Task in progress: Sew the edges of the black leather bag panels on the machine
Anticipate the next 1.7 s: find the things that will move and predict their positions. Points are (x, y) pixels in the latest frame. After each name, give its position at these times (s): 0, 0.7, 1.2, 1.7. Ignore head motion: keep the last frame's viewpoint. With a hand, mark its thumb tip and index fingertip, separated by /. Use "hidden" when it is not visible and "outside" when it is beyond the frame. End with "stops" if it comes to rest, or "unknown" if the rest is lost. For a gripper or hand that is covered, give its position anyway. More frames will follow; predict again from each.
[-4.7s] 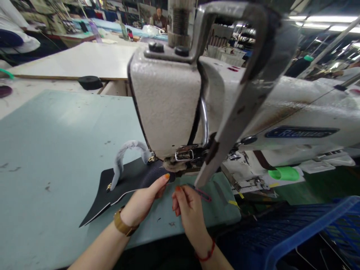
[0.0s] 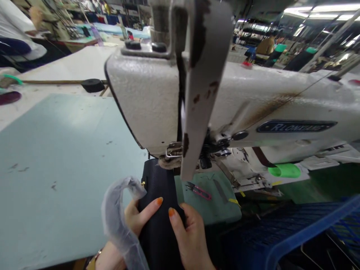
black leather bag panel with wrapped handle: (160, 214) (158, 207) (156, 206) (153, 204)
left hand: (160, 195)/(155, 192) (160, 179)/(157, 172) (161, 165)/(159, 158) (162, 157)/(158, 152)
right hand: (172, 210)/(177, 227) (170, 189)/(172, 203) (168, 176)/(164, 186) (166, 172)/(167, 184)

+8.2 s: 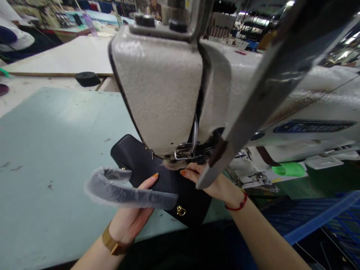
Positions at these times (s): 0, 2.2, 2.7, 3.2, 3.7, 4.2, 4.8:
black leather bag panel with wrapped handle: (160, 182) (159, 180) (151, 175) (155, 178) (153, 177) (155, 177) (151, 172)
left hand: (159, 179)/(159, 173) (153, 154)/(156, 144) (140, 145)/(145, 140) (158, 194)/(159, 188) (160, 205)/(158, 193) (163, 212)/(163, 198) (163, 187)/(164, 190)
right hand: (182, 171)/(187, 182) (173, 169)/(169, 178) (170, 191)/(164, 195) (173, 192)/(166, 200) (181, 195)/(173, 212) (172, 197)/(173, 213) (182, 190)/(174, 205)

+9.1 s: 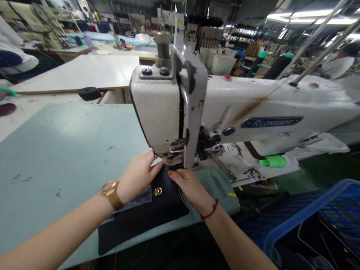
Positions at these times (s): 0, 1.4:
black leather bag panel with wrapped handle: (143, 208) (118, 201)
right hand: (170, 173)/(176, 184) (172, 181)/(178, 197)

